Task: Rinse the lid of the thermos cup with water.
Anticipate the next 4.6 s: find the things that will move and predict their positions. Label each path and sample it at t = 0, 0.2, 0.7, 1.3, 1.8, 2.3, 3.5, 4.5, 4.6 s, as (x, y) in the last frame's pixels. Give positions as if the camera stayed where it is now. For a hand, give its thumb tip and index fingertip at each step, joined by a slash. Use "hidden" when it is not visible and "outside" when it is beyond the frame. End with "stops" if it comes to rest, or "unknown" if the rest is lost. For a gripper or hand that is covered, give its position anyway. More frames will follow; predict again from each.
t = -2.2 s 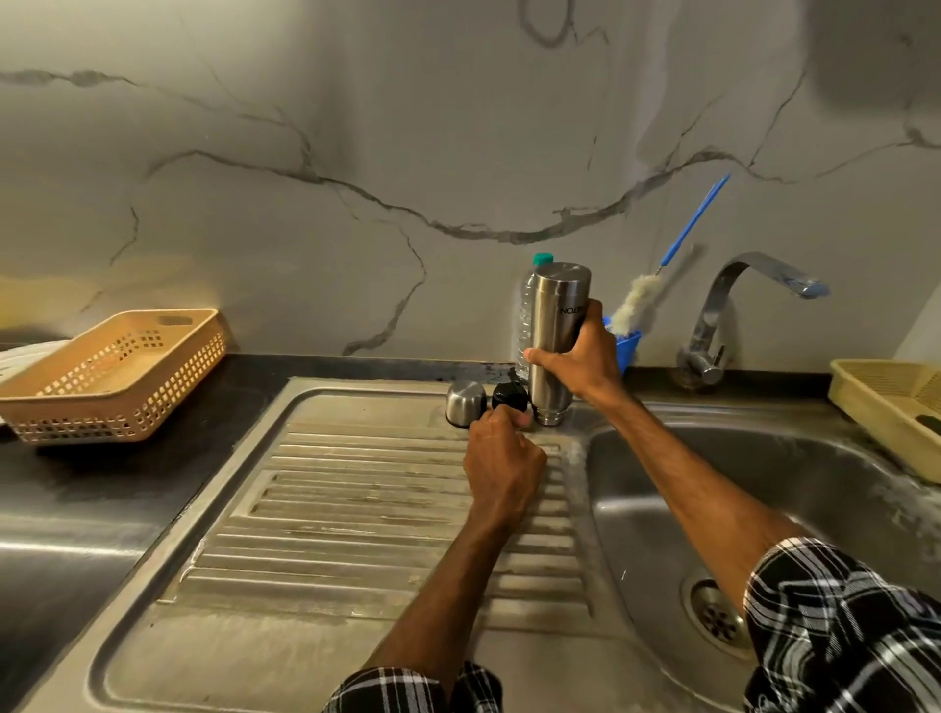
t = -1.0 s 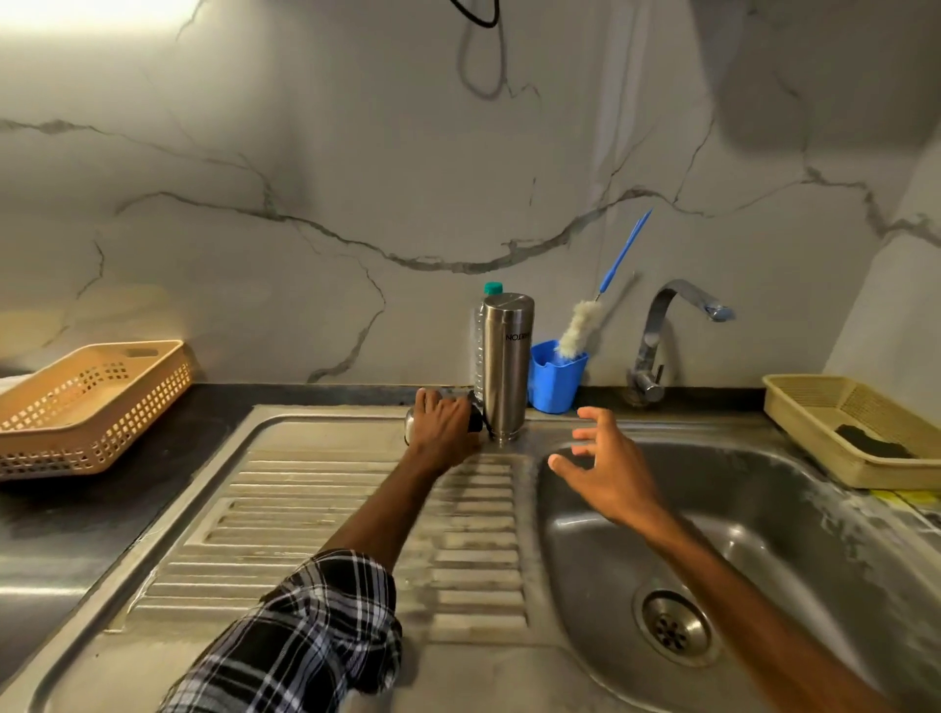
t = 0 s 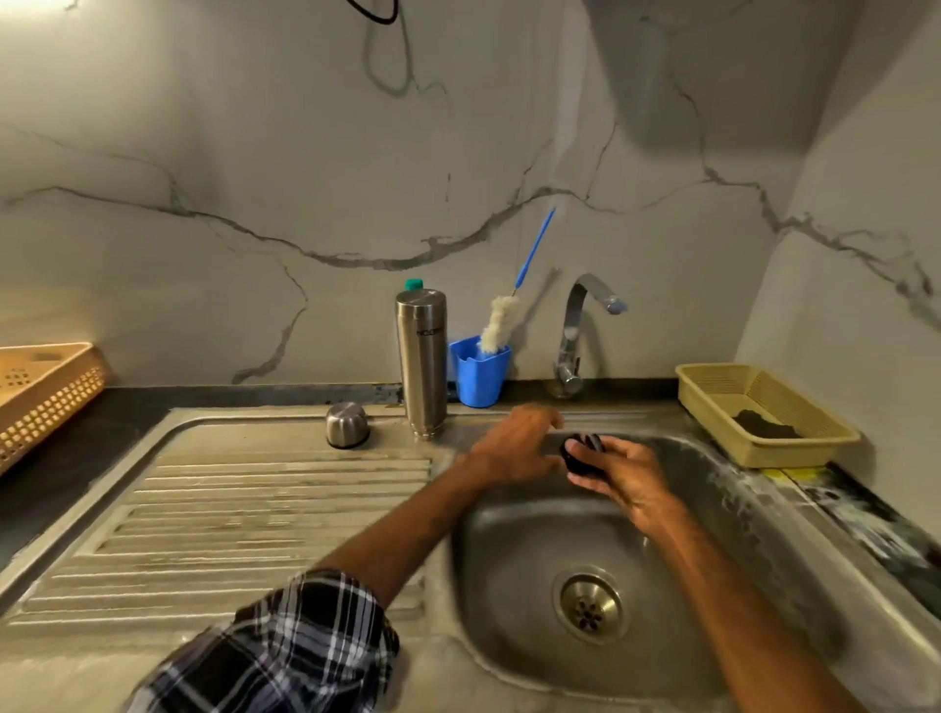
left hand: (563, 456)/(560, 423) (568, 393)/(554, 377) (585, 363)/(570, 365) (571, 360)/(567, 379) (565, 382)/(567, 392) (558, 441)/(564, 457) (583, 468)/(575, 438) (566, 462)/(567, 451) (565, 470)/(567, 452)
right hand: (567, 451)/(577, 442) (561, 457)/(581, 433) (551, 468)/(570, 448) (560, 467)/(578, 447) (571, 459)/(586, 439) (571, 456)/(587, 440) (578, 446)/(586, 440) stops

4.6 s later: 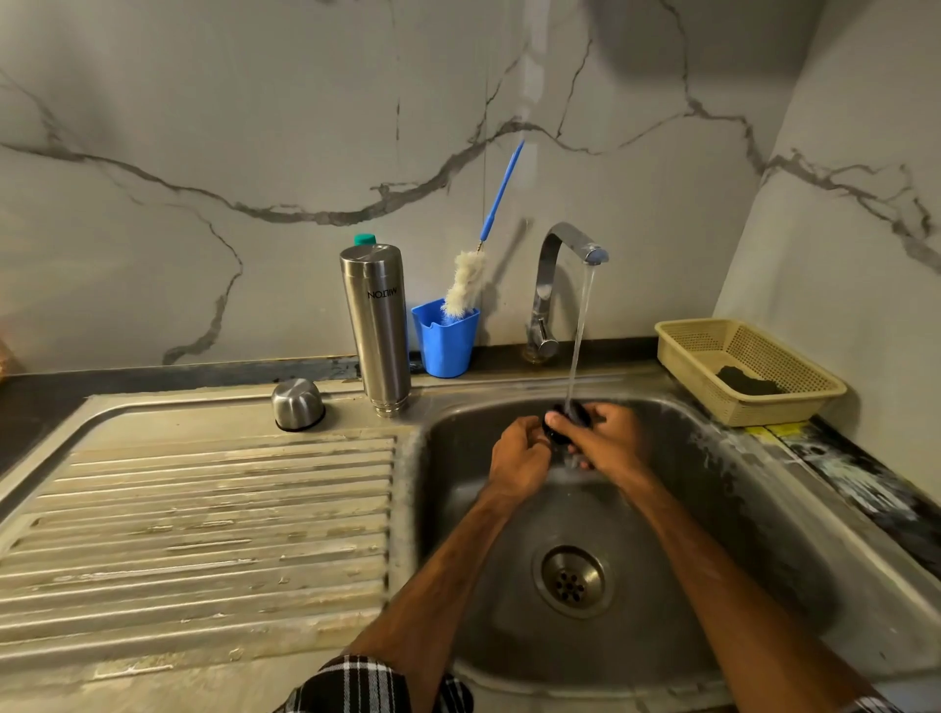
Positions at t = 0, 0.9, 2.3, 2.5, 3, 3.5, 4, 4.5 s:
black thermos stopper: (568, 419) (551, 410) (565, 412) (567, 410) (571, 400) (563, 423) (569, 426) (573, 428)
left hand: (541, 441)/(542, 422) (548, 419)/(543, 398) (541, 444)/(544, 410) (544, 434)/(546, 396) (551, 445)/(564, 423) (543, 445)/(557, 415) (548, 449)/(558, 439) (555, 456)/(551, 456)
right hand: (550, 413)/(565, 411) (550, 400)/(553, 410) (552, 414)/(567, 409) (561, 413)/(572, 399) (566, 406)/(577, 394) (552, 445)/(570, 408) (556, 448)/(569, 403) (556, 454)/(570, 409)

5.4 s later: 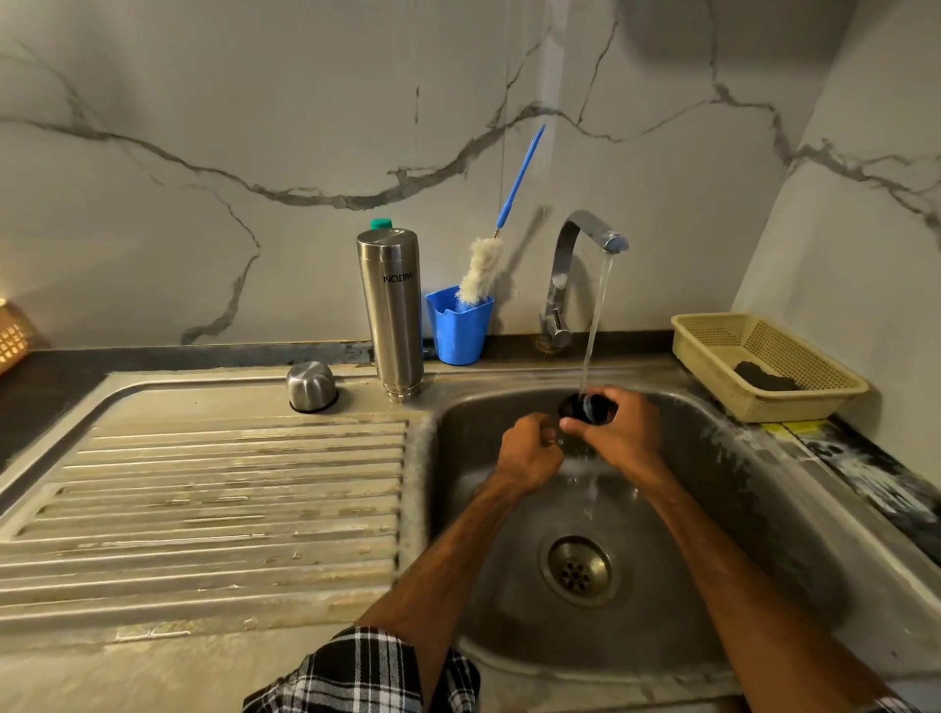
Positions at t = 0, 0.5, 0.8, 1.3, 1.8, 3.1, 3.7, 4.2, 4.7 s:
black thermos stopper: (587, 410) (578, 414) (580, 420) (587, 418) (576, 425) (578, 403) (577, 406) (565, 409) (563, 407)
left hand: (552, 448)/(553, 423) (569, 420)/(567, 399) (560, 408)/(569, 418) (549, 406)/(552, 400) (552, 411)/(568, 395) (544, 419)/(556, 394) (541, 421)/(550, 395) (561, 416)/(552, 389) (557, 410)/(547, 384)
right hand: (563, 429)/(584, 398) (574, 401)/(562, 409) (578, 402)/(569, 410) (585, 406)/(583, 409) (572, 421)/(573, 404) (564, 408)/(581, 386) (563, 409)/(581, 387) (576, 407)/(563, 398) (581, 406)/(565, 401)

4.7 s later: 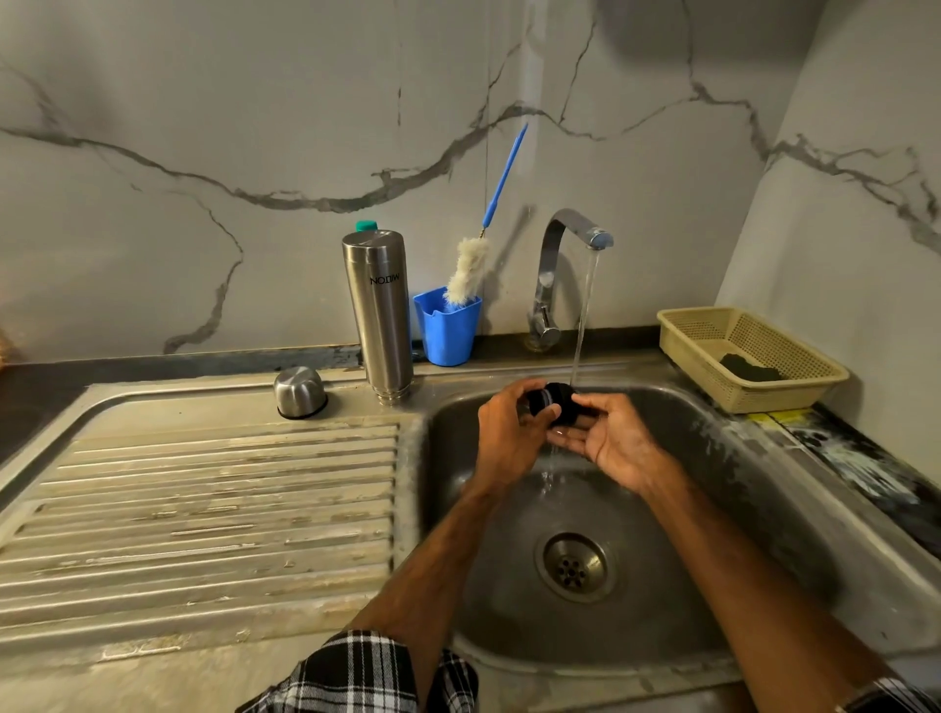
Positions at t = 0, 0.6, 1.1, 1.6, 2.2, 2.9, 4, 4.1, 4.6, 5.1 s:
black thermos stopper: (554, 404) (571, 403) (571, 408) (576, 396) (576, 401) (567, 401) (551, 416) (561, 397) (553, 437) (556, 410)
left hand: (548, 408)/(537, 382) (542, 431)/(548, 403) (543, 431)/(548, 407) (534, 428)/(538, 399) (555, 373)/(546, 318) (536, 381)/(550, 352) (498, 422)/(506, 394) (499, 424)/(508, 395) (501, 437)/(514, 405) (509, 407)/(513, 397)
right hand: (572, 402)/(556, 399) (565, 409)/(579, 377) (566, 407)/(582, 373) (567, 404)/(582, 372) (567, 401)/(576, 374) (570, 391)/(572, 388) (532, 414)/(552, 393) (538, 400)/(558, 389) (532, 444)/(552, 454) (564, 387)/(522, 435)

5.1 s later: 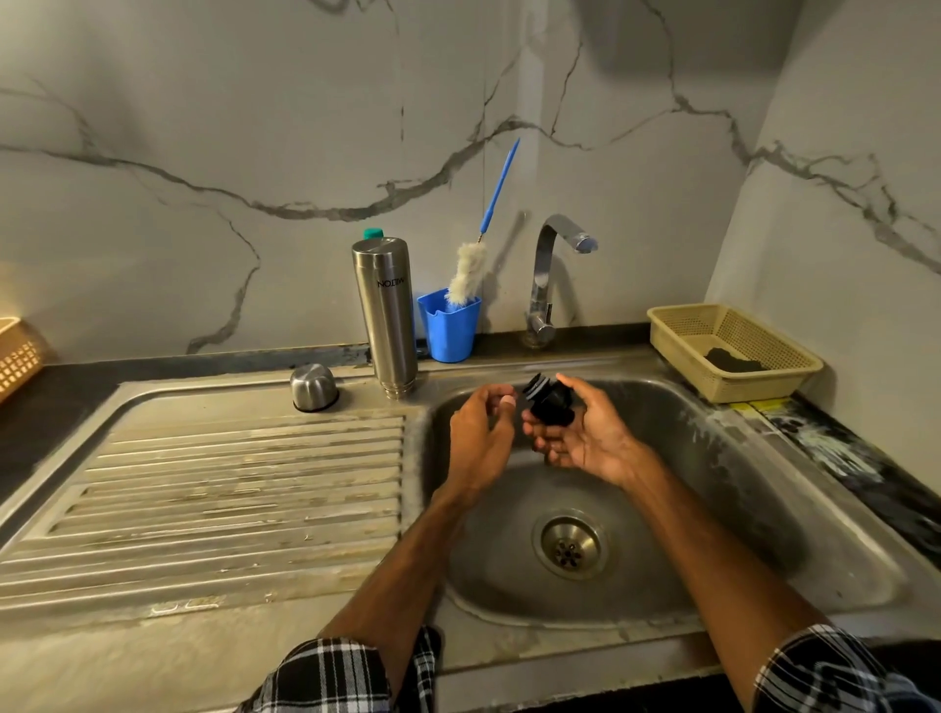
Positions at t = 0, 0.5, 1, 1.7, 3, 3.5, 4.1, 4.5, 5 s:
black thermos stopper: (548, 400) (545, 404) (518, 399) (517, 408) (555, 404) (536, 404) (399, 409) (352, 379) (349, 377)
left hand: (505, 398)/(509, 389) (555, 415)/(539, 374) (514, 392)/(516, 403) (515, 394)/(517, 409) (526, 426)/(517, 399) (535, 423)/(522, 391) (321, 404)/(321, 397) (285, 410)/(290, 396) (297, 409)/(281, 380)
right hand: (555, 379)/(518, 424) (555, 378)/(524, 414) (536, 406)/(534, 376) (536, 406)/(537, 389) (533, 393)/(548, 388) (525, 388)/(537, 390) (368, 421)/(381, 394) (340, 391)/(337, 367) (340, 385)/(335, 341)

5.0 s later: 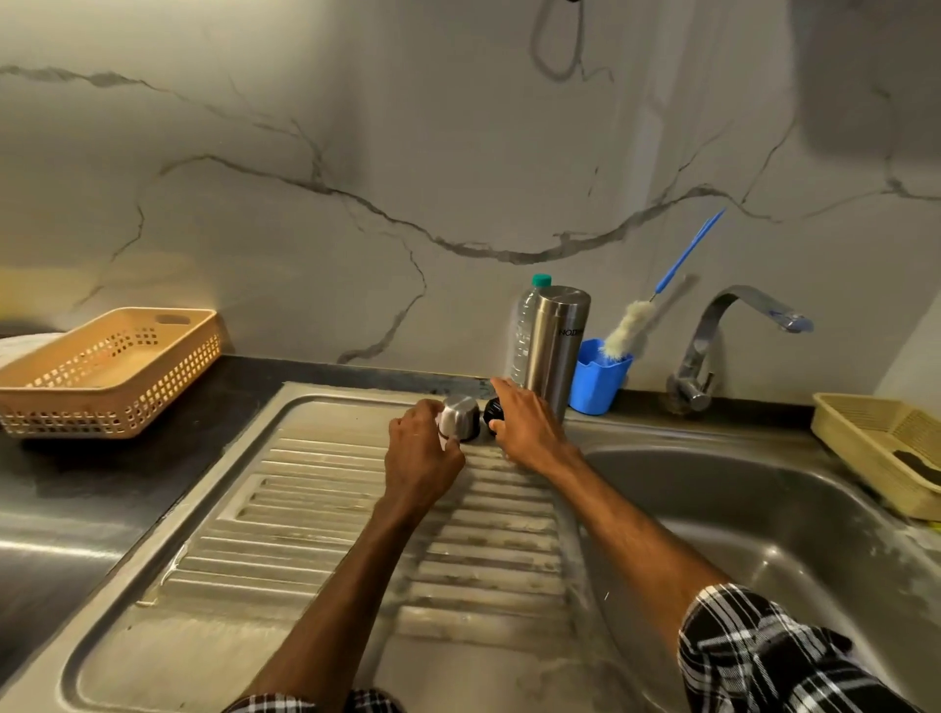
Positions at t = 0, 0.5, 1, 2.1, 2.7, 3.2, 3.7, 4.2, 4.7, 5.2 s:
steel thermos cup lid: (459, 418) (465, 417) (596, 460) (717, 475) (718, 476) (715, 478) (710, 481) (714, 474) (712, 474) (692, 488)
left hand: (454, 439)/(442, 407) (478, 430)/(458, 397) (620, 492)/(598, 432) (713, 383)/(702, 378) (706, 375)/(707, 391) (705, 377)/(705, 388) (662, 448)/(668, 426) (643, 483)/(647, 459) (652, 493)/(667, 476) (643, 478)/(661, 460)
right hand: (495, 422)/(494, 377) (555, 454)/(544, 441) (622, 447)/(598, 479) (705, 490)/(729, 465) (706, 491)/(729, 466) (704, 491)/(726, 467) (703, 491)/(721, 467) (696, 487)/(726, 463) (690, 491)/(718, 467) (712, 467)/(679, 495)

